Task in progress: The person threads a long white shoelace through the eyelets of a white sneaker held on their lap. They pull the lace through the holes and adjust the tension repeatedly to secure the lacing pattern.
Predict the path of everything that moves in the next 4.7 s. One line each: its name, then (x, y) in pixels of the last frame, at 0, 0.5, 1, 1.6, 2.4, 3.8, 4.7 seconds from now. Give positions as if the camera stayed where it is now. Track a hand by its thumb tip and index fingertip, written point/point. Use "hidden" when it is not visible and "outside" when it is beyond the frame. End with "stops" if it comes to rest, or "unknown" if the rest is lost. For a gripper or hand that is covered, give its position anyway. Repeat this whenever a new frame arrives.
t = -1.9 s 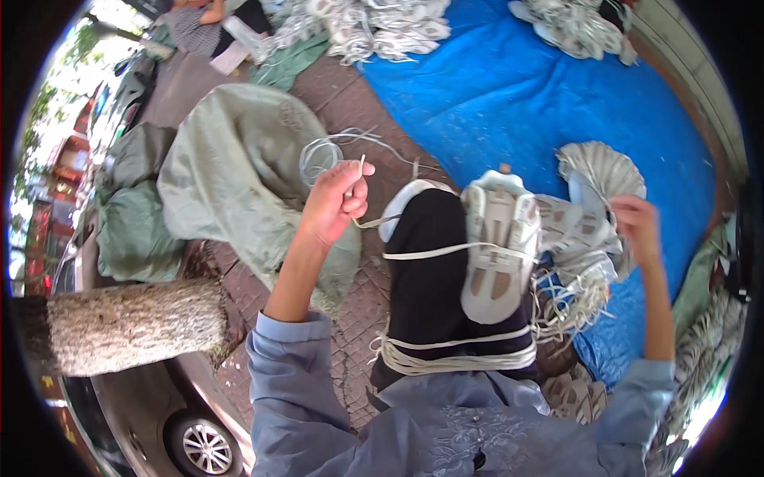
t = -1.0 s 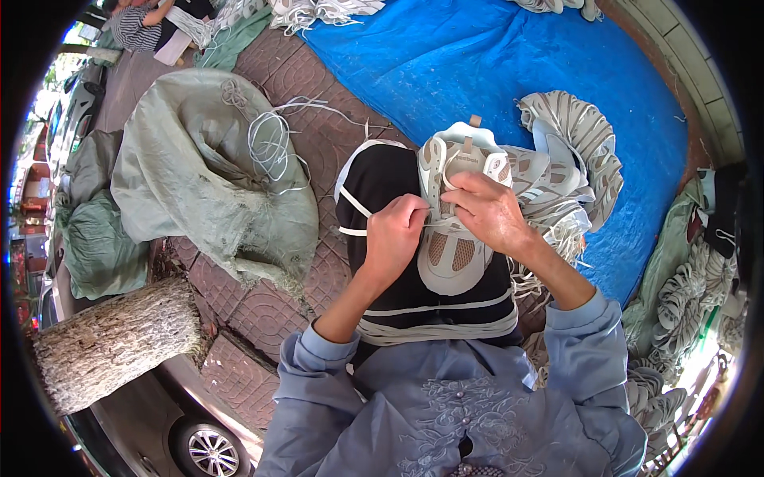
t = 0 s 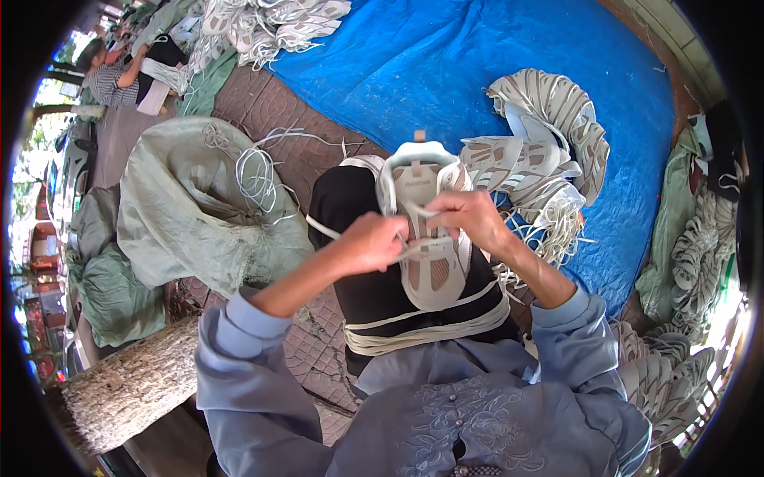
white and beige sneaker upper: (426, 224) (421, 225) (421, 222) (420, 222) (429, 215) (418, 217) (440, 197)
long white shoelace: (418, 238) (416, 233) (419, 240) (418, 243) (427, 238) (438, 242) (446, 223)
left hand: (396, 238)/(398, 240) (397, 242)/(392, 243) (406, 229)/(401, 228) (382, 240)/(384, 237) (414, 222)/(402, 225) (437, 226)/(432, 233) (455, 208)/(448, 212)
right hand: (434, 219)/(426, 208) (432, 234)/(424, 227) (433, 245)/(427, 236) (438, 244)/(435, 237) (444, 239)/(438, 238) (458, 234)/(455, 237) (463, 214)/(462, 213)

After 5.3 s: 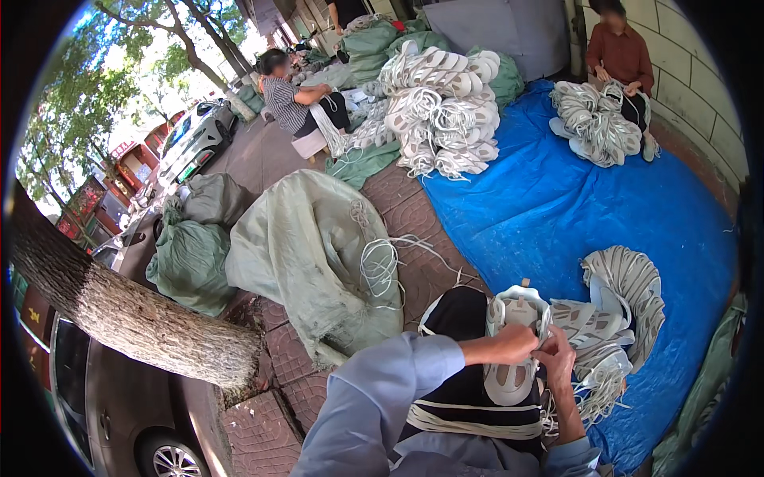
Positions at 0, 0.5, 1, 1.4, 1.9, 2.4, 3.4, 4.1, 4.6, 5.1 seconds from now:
long white shoelace: (525, 355) (508, 337) (520, 337) (513, 342) (509, 344) (511, 343) (519, 344) (516, 342) (519, 341) (522, 339)
left hand: (522, 351)/(521, 347) (507, 319)/(515, 312) (255, 249)/(254, 255) (483, 356)/(488, 345) (490, 337)/(489, 340) (497, 377)/(496, 358) (508, 342)/(504, 339) (505, 346)/(503, 347) (494, 341)/(493, 341) (501, 336)/(506, 329)
right hand: (537, 350)/(544, 335) (491, 344)/(491, 335) (706, 271)/(706, 280) (532, 337)/(531, 330) (522, 341)/(517, 336) (520, 340)/(515, 335) (528, 339)/(525, 334) (531, 333)/(524, 327) (580, 310)/(577, 308) (546, 343)/(546, 334)

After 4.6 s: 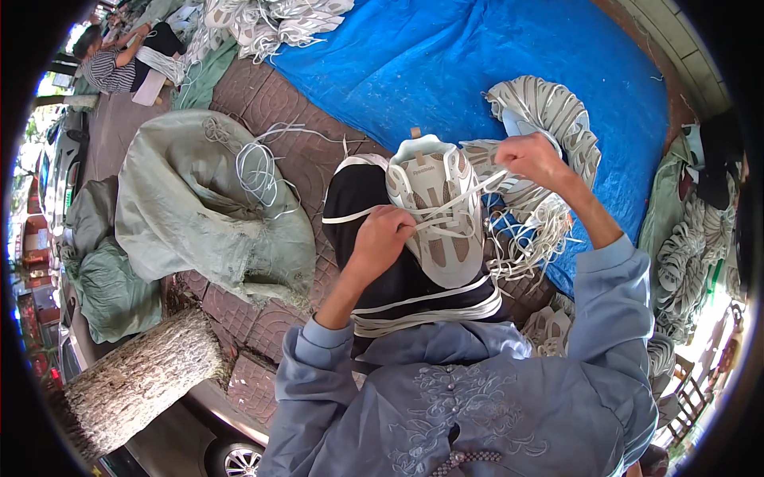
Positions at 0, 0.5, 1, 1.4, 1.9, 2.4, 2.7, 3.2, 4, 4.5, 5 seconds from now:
long white shoelace: (438, 216) (441, 215) (439, 217) (433, 219) (421, 222) (432, 221) (432, 221) (427, 223) (418, 223) (414, 218) (443, 222)
left hand: (408, 225)/(407, 225) (415, 218)/(416, 208) (415, 207)/(410, 205) (398, 213)/(398, 212) (322, 196)/(326, 196) (287, 181)/(288, 179) (305, 174)/(309, 185) (255, 218)/(247, 223) (126, 199)/(129, 195) (72, 254)/(74, 258) (100, 281)/(104, 280)
right hand: (505, 164)/(500, 161) (473, 212)/(469, 201) (473, 214)/(464, 218) (465, 207)/(449, 212) (442, 235)/(436, 228) (487, 196)/(486, 176) (482, 183)/(471, 171) (482, 170)/(475, 164) (616, 104)/(617, 82) (689, 140)/(686, 132) unknown

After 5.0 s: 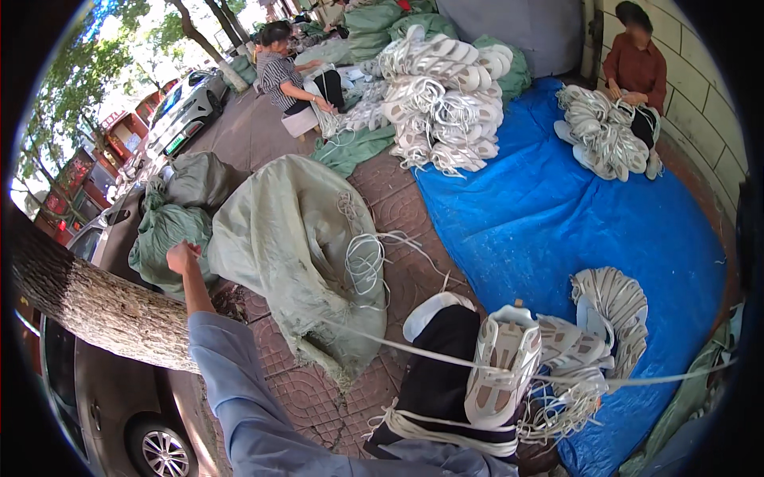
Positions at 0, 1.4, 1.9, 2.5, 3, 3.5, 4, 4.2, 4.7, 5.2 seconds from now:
white and beige sneaker upper: (503, 366) (504, 365) (497, 363) (485, 366) (483, 363) (477, 362) (478, 365) (487, 366) stops
long white shoelace: (498, 372) (493, 376) (489, 374) (501, 375) (501, 374) (504, 375) (487, 361) (495, 360) stops
left hand: (191, 237)/(194, 239) (485, 369)/(488, 361) (480, 366)/(479, 363) (503, 358)/(500, 357) (503, 363)/(503, 365) (507, 365)/(505, 368) (481, 320)/(482, 323) (484, 322)/(491, 325) (313, 249)/(311, 241) (472, 360)/(478, 354)

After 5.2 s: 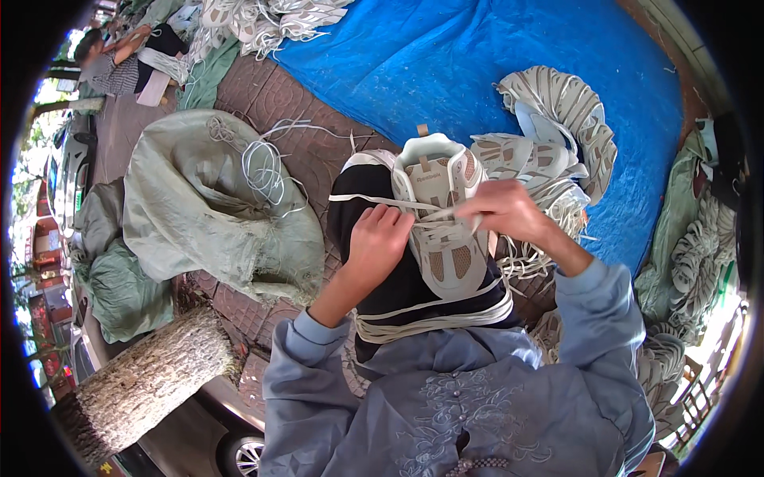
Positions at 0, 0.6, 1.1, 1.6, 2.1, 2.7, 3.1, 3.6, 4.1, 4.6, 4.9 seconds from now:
left hand: (405, 229)/(407, 218) (406, 233)/(405, 228) (407, 218)/(413, 213) (421, 214)/(420, 209) (292, 202)/(296, 198) (314, 198)/(317, 191) (269, 177)/(277, 171) (161, 234)/(163, 229) (152, 232)/(155, 225) (404, 217)/(402, 216) (407, 221)/(407, 219)
right hand: (478, 222)/(467, 211) (472, 208)/(463, 200) (527, 173)/(526, 173) (483, 225)/(473, 215) (471, 206)/(463, 193) (476, 184)/(478, 180) (486, 164)/(477, 159) (644, 124)/(637, 119) (696, 154)/(692, 143) (436, 211)/(435, 211) (434, 221)/(432, 221)

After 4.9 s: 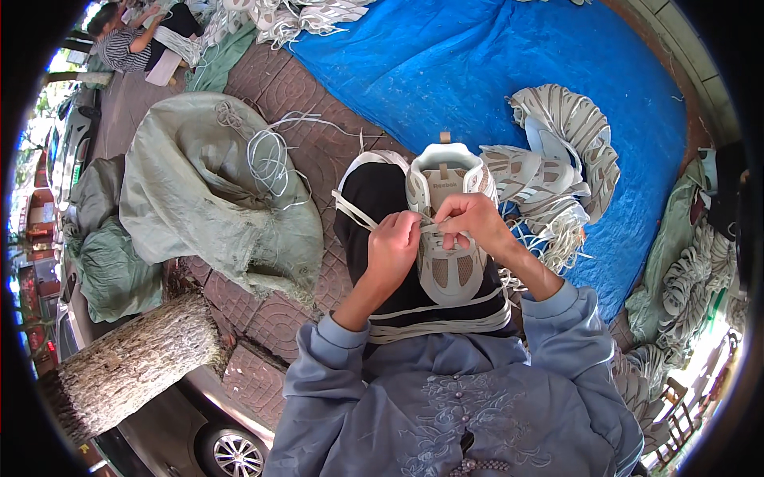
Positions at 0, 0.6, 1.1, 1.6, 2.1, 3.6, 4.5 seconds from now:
white and beige sneaker upper: (450, 222) (452, 217) (444, 219) (435, 221) (433, 221) (441, 219) (449, 225)
long white shoelace: (434, 229) (450, 232) (452, 237) (455, 229) (456, 228) (428, 220) (448, 215)
left hand: (414, 223)/(415, 221) (428, 234)/(422, 225) (435, 230)/(435, 222) (447, 215)/(444, 215) (453, 212)/(453, 213) (408, 196)/(405, 198) (177, 194)/(179, 192)
right hand: (441, 226)/(440, 226) (466, 220)/(459, 214) (471, 236)/(474, 233) (478, 227)/(475, 218) (473, 223)/(475, 221) (466, 224)/(468, 214) (655, 153)/(649, 151)

